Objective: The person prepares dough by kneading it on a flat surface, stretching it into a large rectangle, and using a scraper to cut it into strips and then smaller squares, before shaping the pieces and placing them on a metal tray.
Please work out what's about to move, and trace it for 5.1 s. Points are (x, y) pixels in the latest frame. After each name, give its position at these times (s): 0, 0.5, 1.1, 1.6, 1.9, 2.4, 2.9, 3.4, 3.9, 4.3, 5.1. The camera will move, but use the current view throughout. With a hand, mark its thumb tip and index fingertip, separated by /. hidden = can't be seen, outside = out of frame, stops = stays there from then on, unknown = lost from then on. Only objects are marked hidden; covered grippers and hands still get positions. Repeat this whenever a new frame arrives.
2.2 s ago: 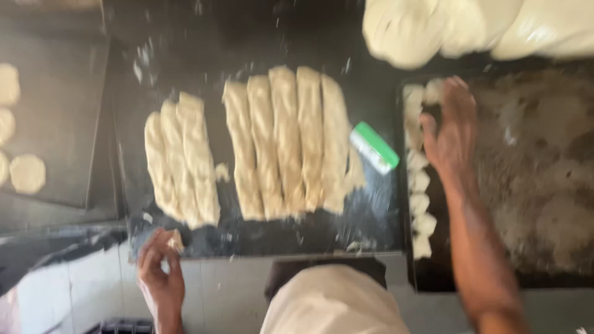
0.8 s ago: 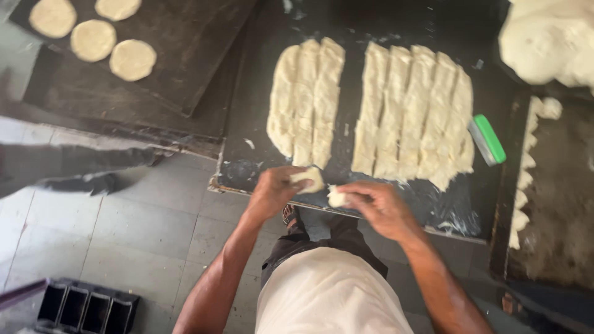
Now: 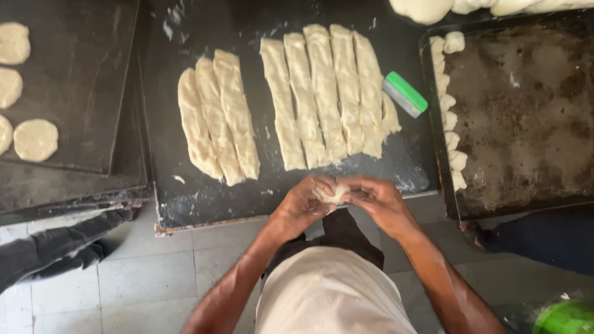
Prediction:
long dough strip: (281, 104) (281, 104) (281, 104) (281, 104) (281, 104) (286, 120) (337, 182) (323, 196) (319, 197) (290, 202) (251, 217)
small dough piece: (332, 193) (362, 178) (436, 137) (462, 53) stops
left hand: (332, 207)/(335, 178) (359, 189)/(357, 169) (416, 151)/(409, 114) (270, 186)/(267, 175) (237, 194)/(235, 182) (198, 223)/(198, 207) (296, 175)/(304, 134) (343, 219)/(325, 177) (320, 210)/(308, 184) (244, 209)/(248, 192) (196, 233)/(185, 199)
right hand: (345, 197)/(339, 185) (382, 170)/(381, 149) (451, 126)/(441, 124) (454, 92)/(491, 46) (389, 59)/(392, 43) (270, 102)/(280, 77) (369, 204)/(343, 160) (373, 200)/(366, 168) (356, 221)/(381, 173) (307, 222)/(330, 175) (186, 275)/(205, 215)

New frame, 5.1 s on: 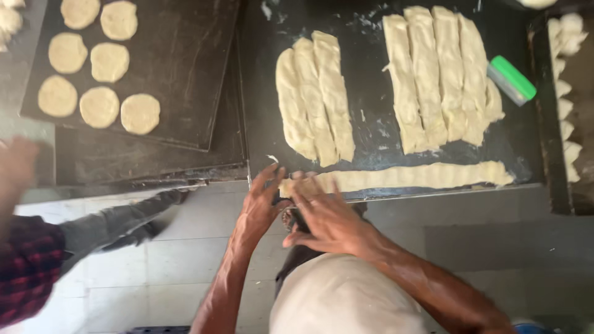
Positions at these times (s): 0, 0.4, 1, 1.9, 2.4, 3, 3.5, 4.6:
green-handled dough scraper: (510, 80) (510, 80) (358, 153) (369, 133) (447, 135) (544, 130) (496, 92) (496, 92)
long dough strip: (394, 177) (401, 162) (401, 162) (401, 162) hidden hidden hidden hidden
small dough piece: hidden hidden hidden (266, 155) (324, 189) (356, 174) (411, 158) (385, 93)
left hand: (288, 206)/(283, 170) (276, 205)/(266, 172) (308, 198)/(282, 157) (264, 160)/(261, 149) (328, 188)/(321, 163) (357, 180)/(352, 163) (411, 160)/(402, 150) (386, 93)/(383, 81)
right hand: (288, 244)/(297, 188) (455, 85)/(482, 47) (348, 142)/(351, 124) (361, 147)/(369, 128) (436, 145)/(454, 127) (523, 139)/(548, 121) (546, 126)/(550, 114) (405, 148)/(397, 132)

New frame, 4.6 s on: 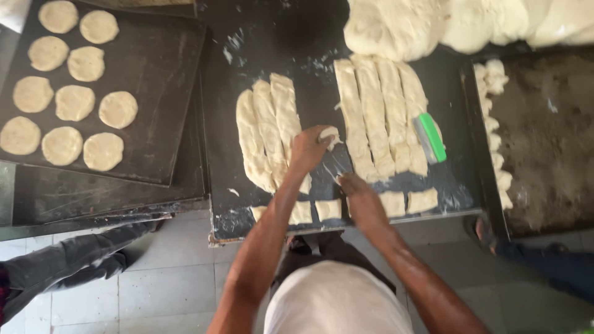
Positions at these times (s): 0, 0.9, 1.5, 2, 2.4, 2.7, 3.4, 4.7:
small dough piece: (329, 137) (326, 194) (353, 193) (453, 164) (482, 91) stops
small dough piece: (393, 203) (393, 203) (393, 203) (393, 203) (393, 203) (390, 190) (363, 203) (373, 171)
left hand: (332, 137)/(329, 125) (321, 210)/(324, 192) (345, 199)/(348, 188) (438, 163)/(456, 147) (405, 150)/(413, 140) (382, 199)/(384, 182) (357, 216)/(356, 203) (368, 186)/(362, 167)
right hand: (351, 188)/(342, 174) (334, 205)/(335, 181) (355, 189)/(360, 173) (467, 154)/(454, 150) (471, 106)/(509, 89) (469, 154)/(471, 147) (373, 202)/(372, 189) (377, 172)/(381, 152)

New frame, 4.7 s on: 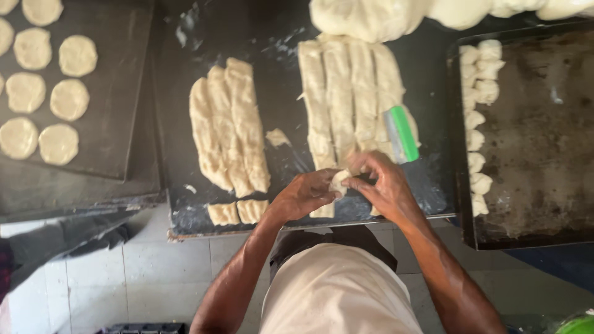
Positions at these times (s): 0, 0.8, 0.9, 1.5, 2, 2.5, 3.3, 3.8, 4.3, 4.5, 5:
small dough piece: (341, 182) (586, 121) (483, 110) (458, 92) stops
small dough piece: (322, 211) (322, 211) (322, 211) (303, 190) (260, 198) (271, 189) (277, 213) (299, 186) (374, 176) (477, 146) (454, 107)
dough scrap: (278, 138) (278, 138) (278, 138) (268, 131) (285, 177) (302, 223) hidden hidden hidden hidden hidden
left hand: (336, 196)/(335, 172) (349, 163)/(358, 149) (323, 194)/(328, 179) (308, 204)/(305, 181) (263, 199)/(255, 189) (270, 199)/(265, 183) (268, 232)/(280, 213) (295, 197)/(301, 178) (357, 188)/(380, 174) (361, 152)/(373, 138) (267, 200)/(257, 179)
right hand: (345, 183)/(350, 161) outside/(582, 118) (480, 114)/(512, 98) (271, 136)/(268, 127) (320, 184)/(322, 171) (305, 227)/(302, 212) (289, 219)/(290, 197) (315, 189)/(318, 168) (374, 186)/(374, 173) (509, 147)/(494, 146) (462, 108)/(484, 91)

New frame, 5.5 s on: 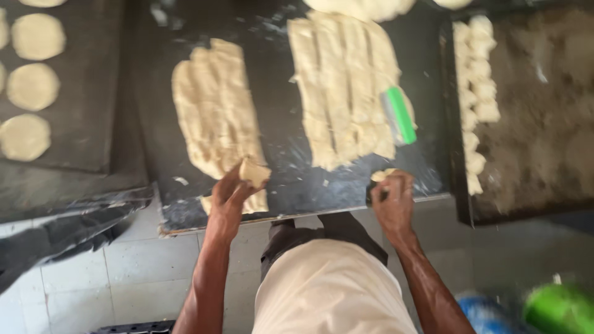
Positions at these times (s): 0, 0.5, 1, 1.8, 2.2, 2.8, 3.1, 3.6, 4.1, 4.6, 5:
small dough piece: (254, 173) (294, 130) (309, 172) (280, 183) (313, 174) (428, 170) (499, 130) (465, 123) stops
small dough piece: (255, 201) (255, 201) (255, 201) (255, 201) (255, 201) (255, 201) (251, 192) (245, 178) (235, 143) (234, 162) (278, 119)
small dough piece: (382, 175) (359, 169) (330, 162) hidden hidden hidden hidden hidden hidden hidden hidden
dough scrap: hidden hidden (280, 135) (280, 135) (280, 135) (280, 135) (280, 135) (280, 135) (275, 158) (270, 181) (268, 163)
left hand: (250, 182)/(252, 160) (305, 133)/(301, 118) (302, 176)/(314, 161) (282, 196)/(281, 175) (308, 187)/(311, 166) (386, 174)/(398, 170) (300, 156)/(308, 145) (239, 186)/(242, 173) (237, 152)/(232, 127) (234, 162)/(234, 148) (282, 122)/(280, 99)
right hand: (376, 184)/(385, 179) (286, 170)/(278, 156) (315, 172)/(327, 142) (295, 185)/(295, 172) (332, 187)/(338, 149) (438, 163)/(427, 158) (544, 146)/(547, 138) (382, 138)/(384, 132) (255, 156)/(251, 144) (290, 184)/(282, 173) (279, 148)/(276, 134)

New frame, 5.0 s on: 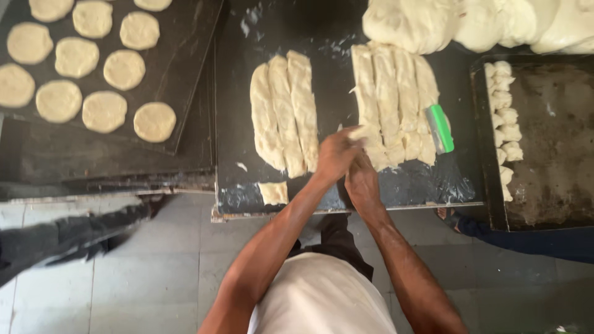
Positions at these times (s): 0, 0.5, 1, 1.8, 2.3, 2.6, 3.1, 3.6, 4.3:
small dough piece: (358, 134) (365, 177) (349, 195) (476, 209) (498, 176) (507, 181) stops
small dough piece: (273, 193) (273, 193) (273, 193) (273, 193) (272, 202) (254, 194) (274, 204) (328, 216) (330, 208)
dough scrap: (348, 170) (350, 148) (350, 148) (350, 148) (350, 148) (350, 148) hidden hidden hidden
left hand: (362, 137)/(358, 119) (356, 191)/(366, 161) (341, 206)/(353, 192) (424, 195)/(435, 185) (269, 213)/(268, 192) (247, 196)/(248, 194) (272, 208)/(265, 193) (329, 218)/(337, 202) (329, 206)/(332, 189)
right hand: (348, 162)/(347, 149) (366, 183)/(377, 157) (356, 201)/(364, 180) (502, 207)/(480, 199) (502, 192)/(508, 177) (440, 171)/(439, 157) (347, 191)/(339, 181) (332, 220)/(336, 208) (336, 222)/(334, 217)

